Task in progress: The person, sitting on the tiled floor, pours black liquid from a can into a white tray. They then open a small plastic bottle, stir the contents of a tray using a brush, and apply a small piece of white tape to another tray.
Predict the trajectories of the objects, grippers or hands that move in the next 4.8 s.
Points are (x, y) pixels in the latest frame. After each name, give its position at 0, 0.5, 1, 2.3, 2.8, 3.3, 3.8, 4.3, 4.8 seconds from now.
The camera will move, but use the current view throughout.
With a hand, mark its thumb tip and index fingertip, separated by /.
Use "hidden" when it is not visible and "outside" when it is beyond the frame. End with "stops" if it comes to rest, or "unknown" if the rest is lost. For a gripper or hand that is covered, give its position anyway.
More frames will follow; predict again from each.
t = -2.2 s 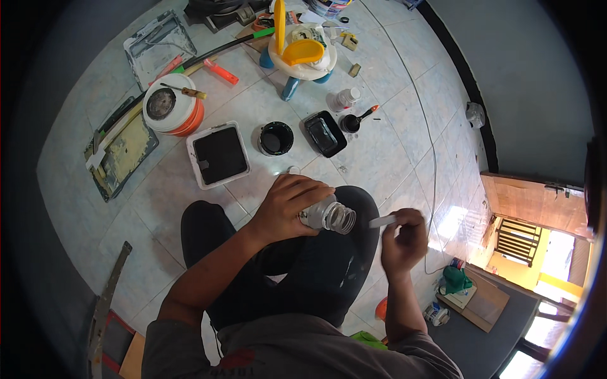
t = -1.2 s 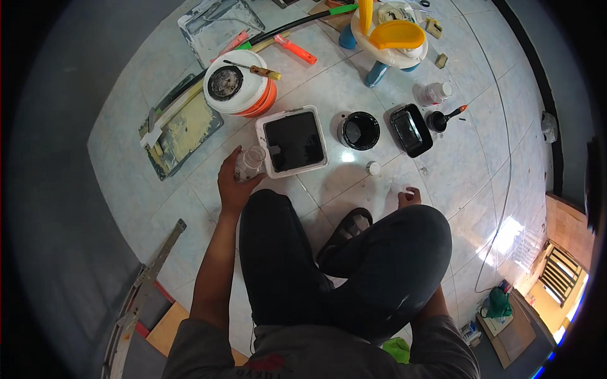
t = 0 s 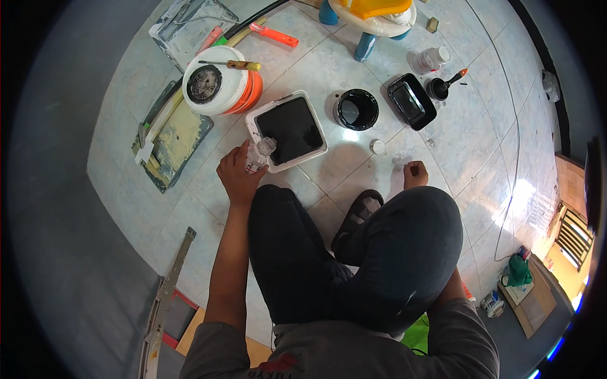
clear plastic bottle: (259, 154) (259, 154) (261, 153) (263, 151) (261, 151) (260, 151) (322, 160) (362, 155) (366, 162)
translucent inner bottle plug: (399, 163) (398, 161) (397, 161) (398, 161) (397, 161) (404, 150) (395, 135) (389, 147) (398, 150)
right hand: (406, 165)/(409, 165) (404, 165)/(407, 164) (403, 164)/(406, 163) (404, 164)/(406, 164) (404, 164)/(406, 163) (411, 155)/(412, 155) (405, 134)/(407, 129) (390, 149)/(388, 143) (399, 150)/(399, 144)

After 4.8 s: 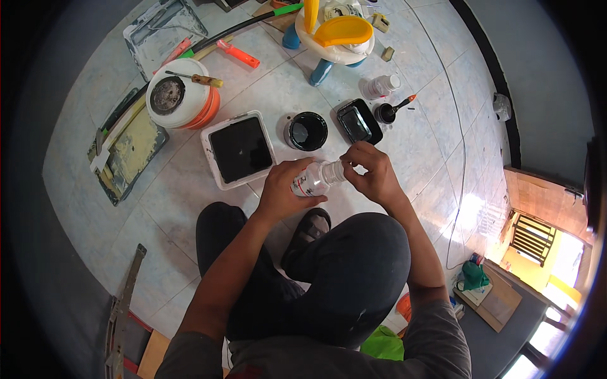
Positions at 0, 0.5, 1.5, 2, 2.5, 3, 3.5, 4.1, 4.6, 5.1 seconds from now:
clear plastic bottle: (315, 179) (325, 186) (245, 202) (241, 206) (310, 184) (298, 190) hidden hidden (316, 185) (318, 180)
translucent inner bottle plug: (345, 168) hidden hidden hidden (338, 191) hidden hidden hidden hidden hidden
left hand: (322, 200)/(314, 158) (327, 207)/(325, 166) (259, 218)/(237, 185) (256, 222)/(233, 190) (310, 199)/(308, 169) (310, 199)/(305, 170) (308, 198)/(303, 173) (305, 193)/(301, 176) (319, 201)/(316, 168) (263, 216)/(255, 194)
right hand: (347, 168)/(346, 162) (359, 142)/(341, 153) (298, 230)/(279, 217) (274, 238)/(266, 234) (327, 184)/(326, 169) (303, 201)/(301, 176) (296, 196)/(291, 174) (285, 185)/(290, 164) (318, 171)/(335, 159) (308, 157)/(323, 116)

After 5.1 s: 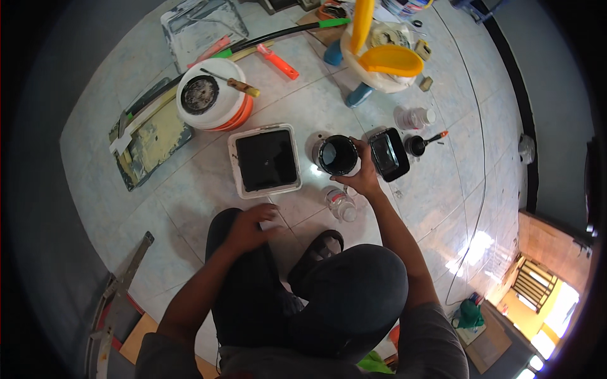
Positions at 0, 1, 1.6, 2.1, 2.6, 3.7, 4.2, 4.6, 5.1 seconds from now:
can of black paint: (337, 155) (300, 155) (287, 158) (280, 161) (277, 162) (293, 160) (297, 166) (306, 165) (320, 162)
left hand: (278, 231)/(273, 208) (236, 205)/(192, 184) unknown
right hand: (332, 179)/(354, 141) (316, 177)/(314, 133) (313, 178)/(289, 139) (310, 181)/(280, 141) (310, 183)/(276, 144) (307, 188)/(310, 133) (310, 190)/(312, 138) (319, 196)/(328, 136) (348, 206)/(353, 121)

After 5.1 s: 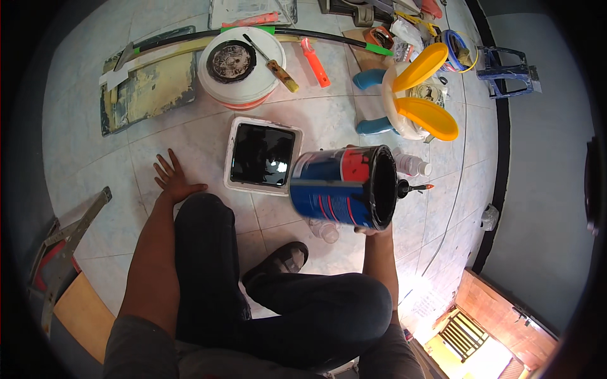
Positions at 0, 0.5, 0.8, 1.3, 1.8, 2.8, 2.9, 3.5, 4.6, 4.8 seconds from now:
clear plastic bottle: (324, 230) (324, 230) (324, 230) (324, 230) (324, 230) (318, 227) (319, 226) (314, 222) (339, 225) (355, 230)
white bottle cap: hidden (333, 210) (333, 210) (333, 210) (361, 235) (331, 235) (332, 233) (328, 232) (343, 231) (362, 236)
can of black paint: (343, 187) (349, 174) stops
right hand: (349, 233)/(375, 155) (333, 188)/(372, 168) (327, 188)/(366, 172) (334, 224)/(337, 204) (350, 239)/(360, 224) (327, 240)/(341, 225) (325, 243)/(338, 233) (322, 242)/(332, 230) (333, 235)/(347, 225) (352, 235)/(365, 233)

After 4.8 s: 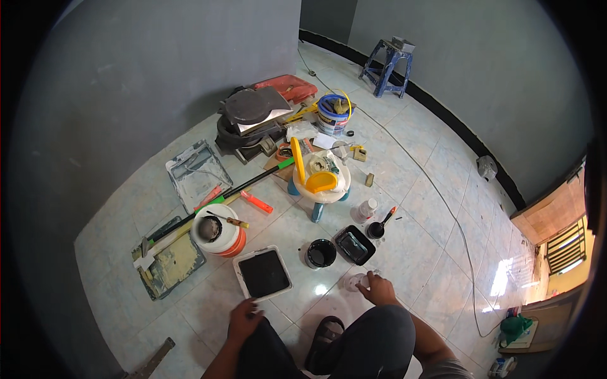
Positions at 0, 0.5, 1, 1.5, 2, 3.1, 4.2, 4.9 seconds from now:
left hand: (263, 314)/(256, 302) (231, 313)/(224, 309) (233, 293)/(244, 284) (331, 299)/(332, 248) (262, 334)/(295, 257) (272, 302)/(262, 307) (299, 228)/(282, 211) (294, 250)/(280, 230)
right hand: (356, 286)/(367, 278) (361, 283)/(375, 273) (327, 299)/(341, 255) outside/(334, 313) outside/(315, 324) (419, 304)/(390, 282) (367, 180)/(368, 178) (351, 173)/(347, 164)

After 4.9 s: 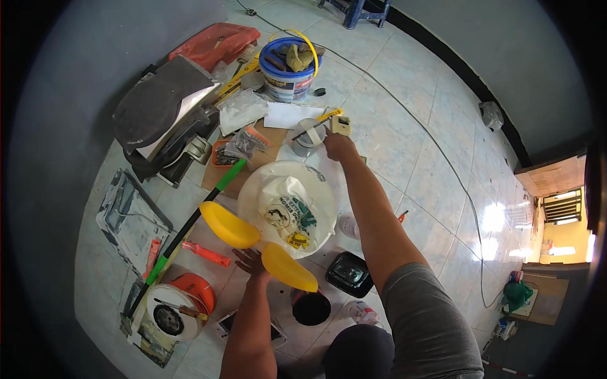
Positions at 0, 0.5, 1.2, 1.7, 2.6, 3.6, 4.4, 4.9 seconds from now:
white sheet of paper: (291, 116) (291, 116) (330, 109) (454, 240) outside (318, 370) (316, 376) (340, 365)
left hand: (281, 260)/(257, 242) (274, 255)/(260, 248) (283, 249)/(251, 233) (270, 243)/(249, 232) (281, 372)/(281, 363) (298, 356)/(296, 353) (300, 361)/(300, 359) (295, 375)/(293, 370)
right hand: (335, 150)/(327, 136) (334, 146)/(326, 126) (360, 106)/(367, 101) (461, 184)/(461, 163) (314, 360)/(303, 355) (309, 355)/(306, 347) (308, 351)/(306, 350) (345, 332)/(344, 331)

